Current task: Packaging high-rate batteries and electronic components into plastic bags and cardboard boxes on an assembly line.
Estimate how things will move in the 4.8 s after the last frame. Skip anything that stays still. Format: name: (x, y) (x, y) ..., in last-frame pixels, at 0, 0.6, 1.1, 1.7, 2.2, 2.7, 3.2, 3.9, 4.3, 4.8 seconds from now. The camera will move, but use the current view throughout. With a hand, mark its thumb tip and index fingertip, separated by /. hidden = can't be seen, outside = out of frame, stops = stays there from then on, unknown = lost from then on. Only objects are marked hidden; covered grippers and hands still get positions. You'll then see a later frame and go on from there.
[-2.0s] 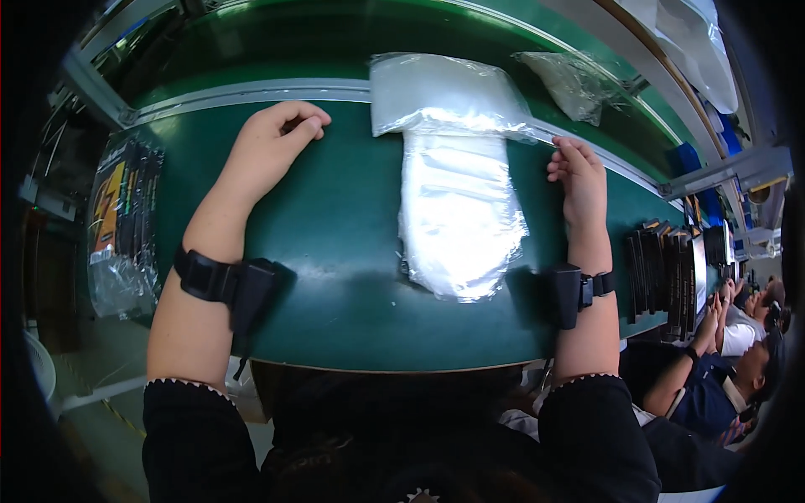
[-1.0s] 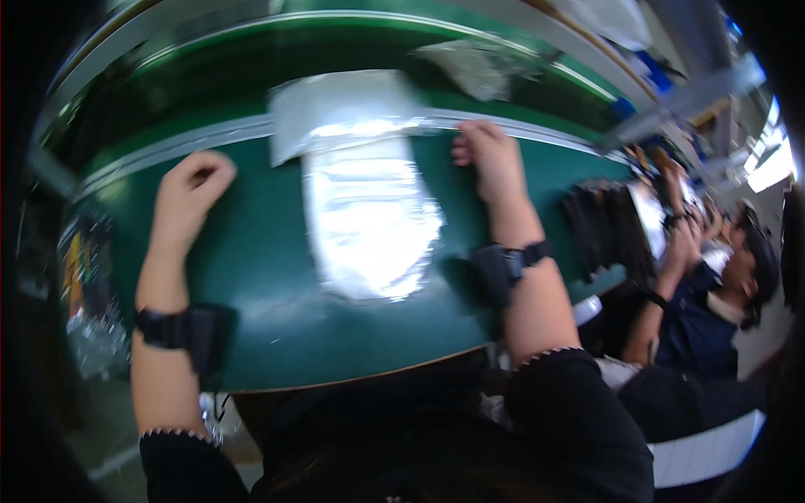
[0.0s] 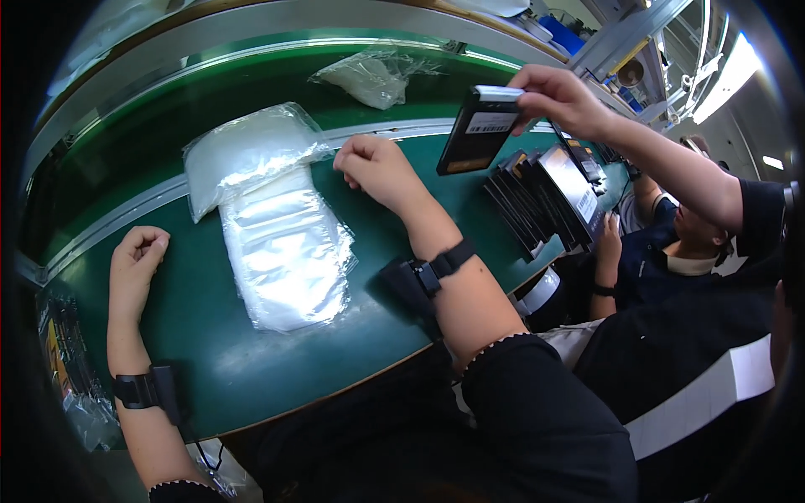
black and orange battery box: (481, 130) (481, 130) (481, 130) (451, 164) (433, 187) (424, 231) (333, 399) (317, 375) (324, 355) (306, 317)
clear plastic bag: hidden hidden hidden hidden hidden (284, 270) (289, 259) (275, 249) (275, 237) (280, 242)
left hand: (162, 240)/(163, 240) (169, 231)/(173, 228) (163, 238)/(166, 237) (164, 234)/(167, 233) (208, 262)/(208, 244) (272, 302)/(285, 287) (249, 274)/(253, 262) (246, 280)/(244, 271) (238, 289)/(236, 277) (251, 298)/(244, 270)
right hand: (340, 160)/(339, 166) (646, 472)/outside (357, 382)/(299, 350) (369, 219)/(367, 179) (397, 175)/(425, 149) (433, 151)/(349, 200) (306, 344)/(274, 314) (311, 326)/(290, 302) (317, 310)/(296, 283) (310, 287)/(314, 293)

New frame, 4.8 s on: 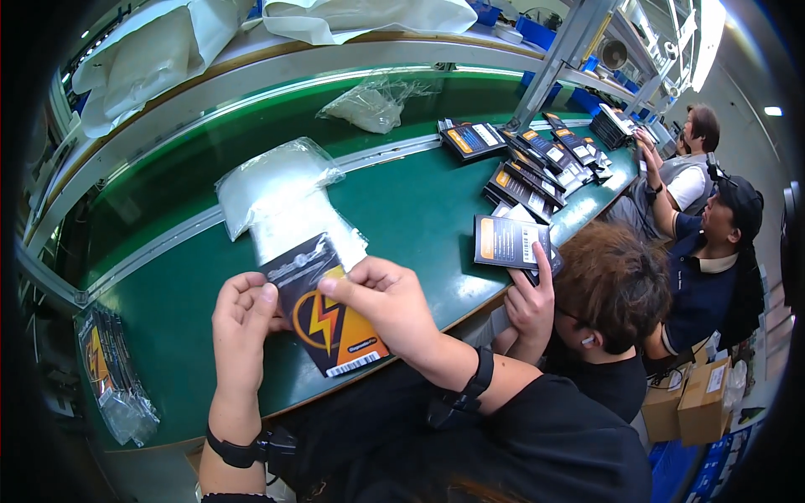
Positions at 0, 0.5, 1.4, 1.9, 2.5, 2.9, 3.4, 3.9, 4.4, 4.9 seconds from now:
black and orange battery box: (323, 306) (282, 305) (456, 315) (239, 294) (166, 352) (164, 345) stops
clear plastic bag: (302, 251) (255, 275) (372, 289) (236, 290) (169, 362) stops
black and orange battery box: hidden hidden hidden hidden hidden hidden (456, 146) (393, 182) (387, 186) (301, 275)
small stack of battery boxes: (473, 140) (473, 140) (473, 140) (473, 140) (473, 140) (466, 145) (458, 150) (405, 204) (399, 214) (391, 198)
left hand: (279, 297)/(273, 277) (239, 290)/(248, 280) (230, 375)/(246, 343) (185, 324)/(212, 299) (148, 355)/(142, 338) (230, 368)/(230, 355) (236, 363)/(231, 341) (237, 356)/(232, 334) (237, 350)/(232, 330) (296, 366)/(234, 314)
right hand: (327, 283)/(332, 290) (323, 356)/(306, 249) (346, 360)/(359, 334) (283, 387)/(277, 389) (490, 143)/(476, 121) (473, 151)/(456, 121) (451, 146)/(449, 124) (376, 163)/(397, 167) (351, 191)/(393, 170) (288, 193)/(260, 247)

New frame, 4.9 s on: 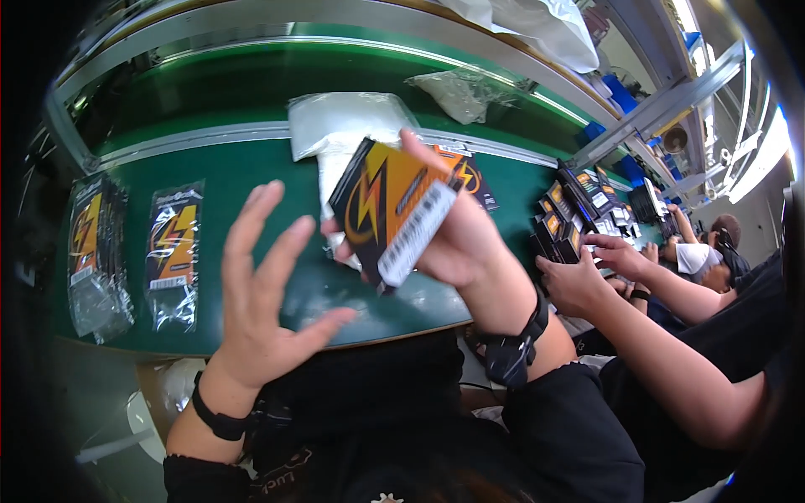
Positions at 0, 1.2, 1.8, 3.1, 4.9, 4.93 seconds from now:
black and orange battery box: (390, 214) (369, 270) (371, 273) (362, 289) (279, 280) (279, 280)
white barcode label: (416, 234) (405, 269) (406, 276) (467, 253) (382, 319) (377, 312)
left hand: (339, 305)/(313, 224) (356, 289)/(389, 224) (356, 296)/(387, 229) (340, 326)/(371, 248) (357, 338)/(341, 323) (354, 332)/(335, 324)
right hand: (420, 131)/(351, 171) (425, 272)/(407, 272) (425, 268)/(408, 274) (486, 260)/(480, 254) (386, 333)/(382, 304) (385, 330)/(381, 294)

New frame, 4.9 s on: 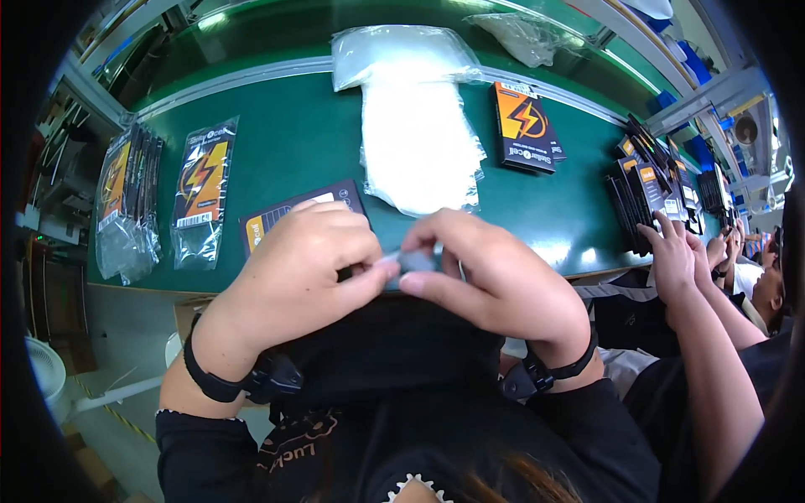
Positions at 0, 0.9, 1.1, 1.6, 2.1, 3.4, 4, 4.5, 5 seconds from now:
black and orange battery box: (302, 219) (309, 236) (308, 266) (296, 243) (288, 228) (308, 236) (286, 225) (295, 227) (310, 233)
white barcode label: (410, 262) (406, 224) (381, 259) (404, 132) (376, 140) (344, 141) (360, 91) (343, 126) (352, 121)
left hand: (382, 283)/(361, 271) (336, 275)/(336, 196) (338, 301)/(340, 224) (322, 274)/(284, 191) (326, 250)/(281, 169) (368, 249)/(226, 176) (309, 226)/(272, 168) (302, 207)/(275, 198) (340, 196)/(295, 147)
right hand: (417, 284)/(417, 241) (418, 219)/(422, 218) (382, 260)/(395, 262) (387, 242)/(404, 155) (361, 268)/(376, 155) (365, 236)/(344, 169) (336, 225)/(357, 113) (354, 214)/(344, 133) (347, 229)/(352, 152)

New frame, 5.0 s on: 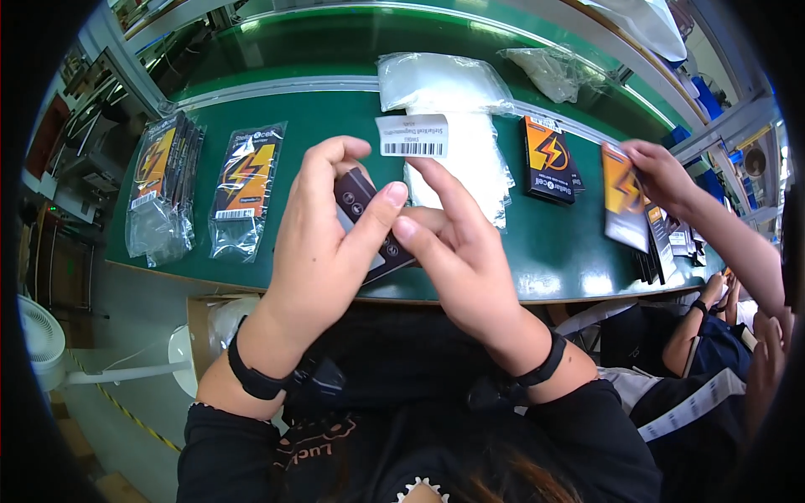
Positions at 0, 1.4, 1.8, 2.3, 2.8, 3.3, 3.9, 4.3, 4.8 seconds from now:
black and orange battery box: (365, 230) (329, 262) (329, 263) (328, 263) (328, 263) (327, 265) (337, 251) (319, 228) (374, 252)
white barcode label: (413, 136) (398, 245) (399, 244) (397, 243) (397, 244) (391, 242) (402, 217) (383, 188) (443, 220)
left hand: (396, 201)/(357, 152) (344, 298)/(354, 220) unknown
right hand: (400, 231)/(408, 164) (401, 238)/(412, 249) (403, 238)/(412, 249) (403, 238)/(412, 249) (401, 237)/(411, 247) (394, 234)/(412, 247) (389, 240)/(425, 226) (405, 251)/(423, 201) (416, 199)/(412, 192)

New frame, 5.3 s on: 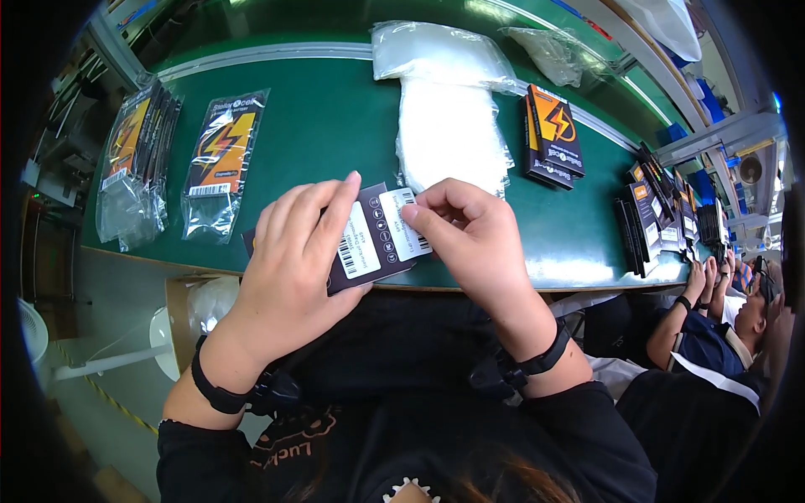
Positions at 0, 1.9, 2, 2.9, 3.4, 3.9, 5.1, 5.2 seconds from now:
black and orange battery box: (335, 243) (328, 256) (328, 256) (324, 242) (331, 231) (336, 226) (357, 230) (351, 233)
white barcode label: (406, 224) (396, 230) (397, 230) (399, 208) (412, 195) (406, 193) (403, 211) (385, 227)
left hand: (347, 284)/(360, 181) (353, 294)/(343, 193) (353, 294)/(343, 192) (349, 283)/(335, 181) (358, 269)/(339, 165) (357, 262)/(344, 164) (375, 258)/(315, 153) (371, 261)/(314, 144)
right hand: (405, 212)/(411, 211) (391, 219)/(401, 219) (390, 219)/(401, 220) (376, 238)/(421, 203) (390, 206)/(387, 201) (403, 206)/(394, 192) (423, 212)/(386, 196) (416, 221)/(376, 199)

